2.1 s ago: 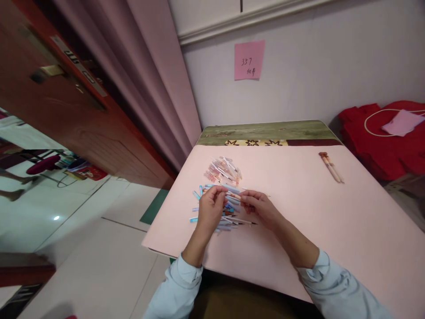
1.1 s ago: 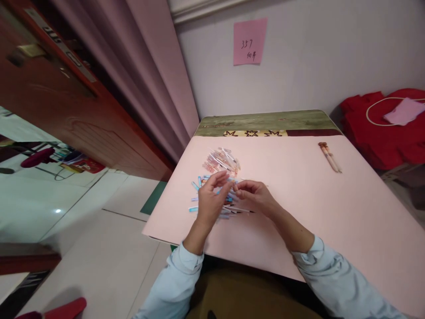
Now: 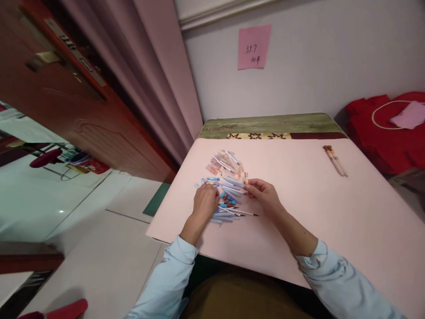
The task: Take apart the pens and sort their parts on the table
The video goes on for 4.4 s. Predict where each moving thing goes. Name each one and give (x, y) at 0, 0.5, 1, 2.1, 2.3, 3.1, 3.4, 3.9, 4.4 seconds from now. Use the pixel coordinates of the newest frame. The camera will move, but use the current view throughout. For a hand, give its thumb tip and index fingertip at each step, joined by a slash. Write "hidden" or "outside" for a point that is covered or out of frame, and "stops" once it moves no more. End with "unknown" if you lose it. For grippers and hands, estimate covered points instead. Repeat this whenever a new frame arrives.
beige pen upper body: (246, 179) (244, 180) (238, 185) (239, 182) (240, 185) (240, 184) (243, 181) stops
left hand: (216, 197)/(218, 199) (220, 187)/(224, 189) (234, 173)/(232, 173) (241, 186)/(237, 176) (243, 188)/(236, 176) (222, 184)/(220, 182) (203, 202)/(203, 202) (191, 217)/(191, 219) (195, 223)/(198, 221)
right hand: (246, 186)/(245, 185) (244, 188)/(243, 188) (239, 195)/(236, 194) (240, 194)/(237, 192) (240, 195)/(238, 192) (242, 193)/(240, 190) (244, 189)/(243, 187) stops

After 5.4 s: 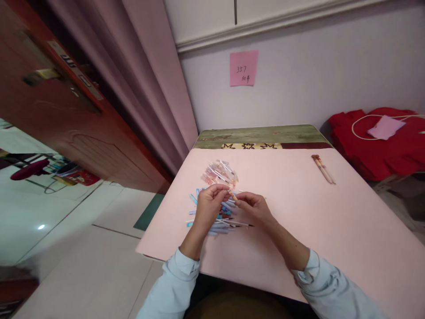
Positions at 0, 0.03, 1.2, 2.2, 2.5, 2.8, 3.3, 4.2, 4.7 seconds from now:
beige pen upper body: (233, 194) (233, 194) (233, 197) (249, 188) (247, 190) (246, 188) (271, 173) (255, 178) (223, 187)
left hand: (230, 191)/(230, 190) (230, 191)/(230, 190) (224, 194)/(222, 190) (189, 201)/(190, 202) (201, 196)/(201, 195) (204, 203)/(206, 203) (193, 198)/(194, 201) (252, 180)/(251, 177) (225, 186)/(222, 186)
right hand: (236, 202)/(233, 200) (236, 202)/(233, 200) (236, 203)/(233, 201) (250, 190)/(248, 192) (249, 192)/(247, 193) (247, 192)/(246, 190) (271, 177)/(270, 175) (257, 182)/(255, 181) (254, 190)/(257, 187)

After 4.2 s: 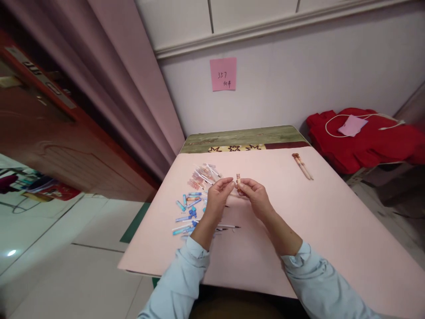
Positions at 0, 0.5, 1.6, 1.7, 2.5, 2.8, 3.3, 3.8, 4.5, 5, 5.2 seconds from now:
beige pen upper body: (238, 181) (206, 192) (208, 201) (208, 202) (224, 214) (228, 221) (227, 220) (228, 220) (229, 223) stops
left hand: (235, 183)/(234, 180) (207, 192)/(206, 191) (213, 202)/(214, 199) (213, 204)/(214, 201) (228, 212)/(230, 215) (232, 216)/(233, 214) (230, 205)/(234, 213) (228, 208)/(233, 217) (229, 207)/(237, 219) (219, 202)/(236, 217) (219, 202)/(237, 217)
right hand: (240, 185)/(238, 183) (239, 192)/(242, 189) (233, 199)/(234, 198) (232, 199)/(234, 200) (232, 193)/(229, 193) (229, 196)/(226, 198) (224, 202)/(227, 204) (231, 197)/(226, 195) (231, 197)/(226, 197) (230, 198)/(225, 199) (228, 201)/(230, 205)

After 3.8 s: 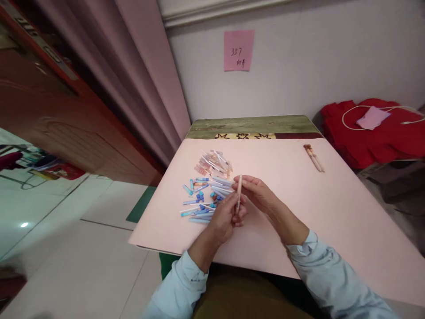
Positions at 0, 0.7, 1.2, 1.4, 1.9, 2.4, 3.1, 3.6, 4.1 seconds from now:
beige pen upper body: (238, 204) (239, 207) (238, 207) (239, 208) (241, 208) (238, 210) (228, 198) (216, 181) (222, 185)
pale pink pen barrel: (240, 185) (241, 187) (240, 188) (241, 189) (244, 185) (242, 185) (240, 184) (227, 194) (227, 200)
left hand: (239, 192)/(243, 201) (240, 192)/(247, 203) (230, 186)/(246, 201) (231, 186)/(247, 202) (244, 202)/(250, 210) (242, 199)/(249, 209) (237, 196)/(234, 201) (226, 187)/(224, 191) (228, 190)/(230, 192)
right hand: (242, 182)/(236, 180) (242, 182)/(236, 182) (241, 183)/(234, 184) (239, 186)/(239, 190) (244, 180)/(238, 181) (244, 182)/(234, 180) (239, 182)/(239, 184) (223, 202)/(227, 197) (227, 201)/(226, 206)

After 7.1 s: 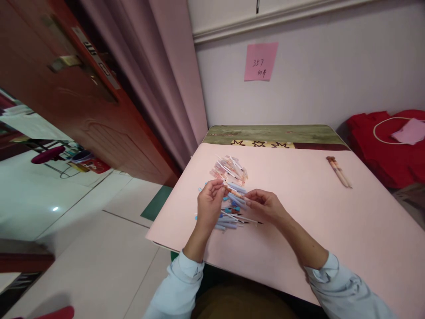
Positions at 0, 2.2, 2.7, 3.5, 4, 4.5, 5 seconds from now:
beige pen upper body: (234, 191) (334, 164) stops
pale pink pen barrel: (246, 199) (342, 175) (340, 175) (343, 179) stops
small brown pen topper: (224, 186) (327, 155) (326, 155) (330, 158) stops
right hand: (246, 203)/(244, 200) (345, 171)/(346, 173) (346, 170)/(345, 172) (292, 170)/(288, 170) (267, 187)/(263, 185) (267, 187)/(264, 185) (259, 193)/(256, 192)

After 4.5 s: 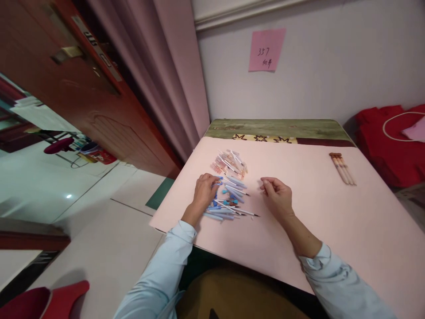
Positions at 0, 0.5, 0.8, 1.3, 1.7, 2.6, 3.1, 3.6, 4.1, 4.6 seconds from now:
small orange pen part: hidden hidden hidden (214, 189) (220, 197) (220, 197) (220, 197) (220, 197) hidden hidden
left hand: (218, 185)/(220, 180) (217, 180)/(219, 179) (205, 177)/(205, 173) (216, 190)/(216, 183) (201, 184)/(203, 179) (200, 197)/(201, 196) (212, 195)/(213, 193) (218, 209)/(217, 205) (218, 194)/(222, 192) (239, 193)/(243, 183)
right hand: (265, 181)/(262, 180) (257, 187)/(253, 186) (258, 187)/(255, 186) (258, 187)/(255, 186) (258, 186)/(255, 186) (258, 187)/(256, 186) (258, 187)/(256, 186) (251, 195)/(250, 196) (248, 211)/(247, 210) (246, 208)/(248, 209)

